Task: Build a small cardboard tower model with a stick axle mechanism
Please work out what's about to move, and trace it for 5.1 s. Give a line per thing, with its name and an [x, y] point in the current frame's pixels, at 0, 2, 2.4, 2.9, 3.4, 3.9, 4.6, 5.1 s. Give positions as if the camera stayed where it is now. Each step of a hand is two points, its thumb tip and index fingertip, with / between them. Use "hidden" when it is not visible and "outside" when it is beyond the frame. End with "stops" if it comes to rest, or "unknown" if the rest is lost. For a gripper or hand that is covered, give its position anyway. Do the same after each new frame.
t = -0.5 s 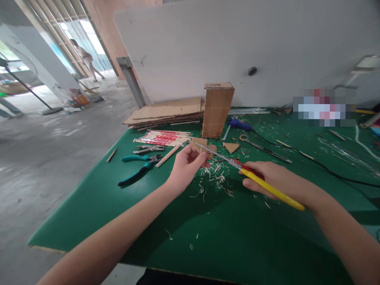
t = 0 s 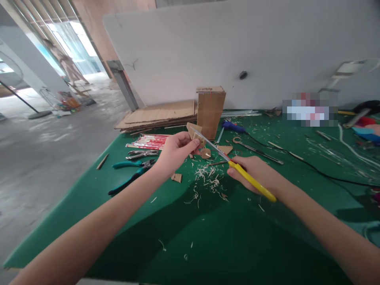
scissors with red and yellow handles: [232, 163] [246, 162] [259, 153] [252, 155] [250, 164] [258, 163] [255, 158] [255, 158]
small cardboard cutout: [195, 132] [237, 116] [247, 104] [240, 103] [244, 108] [248, 108] [247, 113] [244, 114]
left hand: [201, 141]/[201, 144] [240, 122]/[240, 128] [251, 113]/[246, 127] [241, 107]/[241, 122] [245, 114]/[243, 128] [248, 114]/[244, 128] [246, 117]/[241, 133] [247, 118]/[242, 135]
right hand: [225, 171]/[231, 173] [239, 172]/[237, 154] [258, 161]/[246, 161] [262, 161]/[232, 161] [253, 172]/[234, 171] [261, 166]/[245, 174] [251, 166]/[249, 170] [250, 162]/[251, 172]

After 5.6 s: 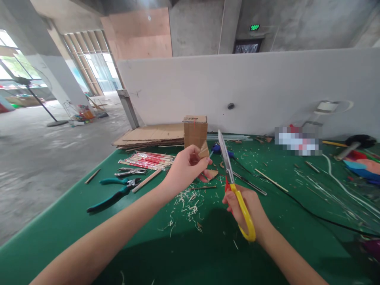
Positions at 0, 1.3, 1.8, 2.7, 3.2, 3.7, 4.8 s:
scissors with red and yellow handles: [232, 185] [238, 180] [231, 187] [229, 188] [228, 186] [227, 188] [247, 177]
left hand: [211, 158]/[204, 161] [203, 151]/[200, 161] [208, 158]/[204, 168] [207, 159]/[201, 170] [206, 156]/[204, 163] [208, 158]/[204, 167] [211, 177]/[216, 173]
right hand: [224, 190]/[225, 203] [234, 182]/[226, 185] [227, 192]/[221, 193] [219, 193]/[227, 201] [221, 193]/[226, 198] [223, 195]/[223, 197] [241, 183]/[254, 190]

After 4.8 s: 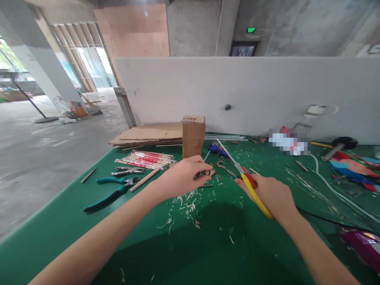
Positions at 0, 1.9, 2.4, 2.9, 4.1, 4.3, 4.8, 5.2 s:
scissors with red and yellow handles: [243, 175] [250, 197] stops
small cardboard cutout: hidden [225, 180] [228, 189] hidden [226, 216] [225, 204] [213, 207] [214, 206]
right hand: [237, 181]/[249, 188] [225, 182]/[227, 185] [227, 189]/[228, 191] [227, 197]/[227, 195] [227, 219]/[223, 208] [226, 207]/[222, 200] [214, 211]/[213, 207] [225, 195]/[222, 185]

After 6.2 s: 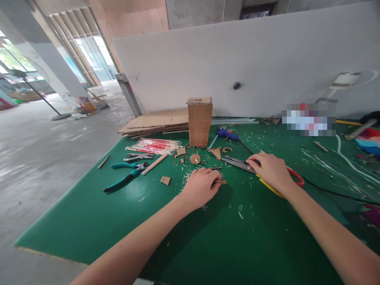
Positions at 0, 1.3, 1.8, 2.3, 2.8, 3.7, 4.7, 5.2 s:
thick wooden pencil: [155, 164] [171, 156] [234, 178] [257, 167] [243, 182] [236, 181] [238, 183] [246, 180]
left hand: [217, 181]/[219, 181] [171, 155]/[168, 158] [219, 186]/[220, 185] [222, 187]/[212, 171] [217, 185]/[216, 174] [214, 182]/[215, 180] stops
right hand: [249, 160]/[248, 164] [226, 184]/[220, 176] [223, 173]/[214, 174] [247, 160]/[237, 155] [225, 177]/[228, 180] [221, 179]/[224, 181] [222, 180]/[228, 184] [229, 174]/[234, 180]

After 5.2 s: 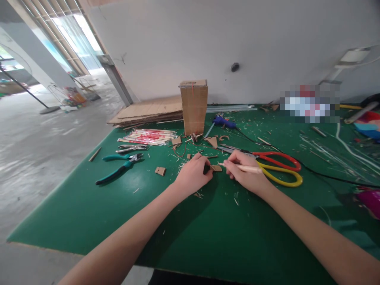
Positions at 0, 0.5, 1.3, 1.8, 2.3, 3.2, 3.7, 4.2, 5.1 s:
scissors with red and yellow handles: [257, 159] [257, 159] [257, 159] [257, 159] [257, 158] [265, 149] [249, 163] [246, 167] [246, 168]
small cardboard cutout: [216, 168] [216, 169] [206, 163] [208, 163] [207, 156] [205, 141] [202, 136] [203, 140] [206, 143]
thick wooden pencil: [242, 168] [239, 170] [232, 177] stops
left hand: [210, 170]/[209, 168] [209, 171]/[208, 168] [202, 167]/[200, 162] [198, 164]/[199, 158] [207, 162]/[209, 162] [201, 141]/[201, 144] [198, 139]/[198, 141] [204, 141]/[202, 144] [207, 144]/[203, 147]

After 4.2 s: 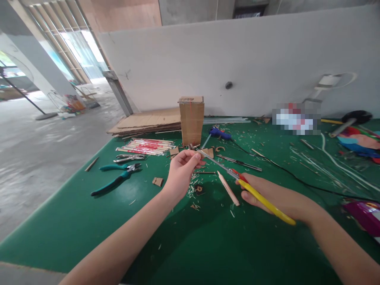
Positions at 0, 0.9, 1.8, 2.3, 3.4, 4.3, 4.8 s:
scissors with red and yellow handles: [240, 180] [240, 180] [237, 180] [236, 180] [232, 180] [250, 163] [253, 165]
left hand: [201, 154]/[199, 157] [204, 157]/[200, 160] [202, 157]/[199, 159] [201, 157]/[198, 160] [200, 157]/[198, 160] [208, 155]/[207, 160] [213, 150]/[214, 145]
right hand: [238, 194]/[243, 196] [238, 195]/[235, 192] [234, 189]/[243, 195] [232, 190]/[246, 195] [228, 189]/[241, 197] [253, 173]/[263, 174] [257, 172]/[267, 175]

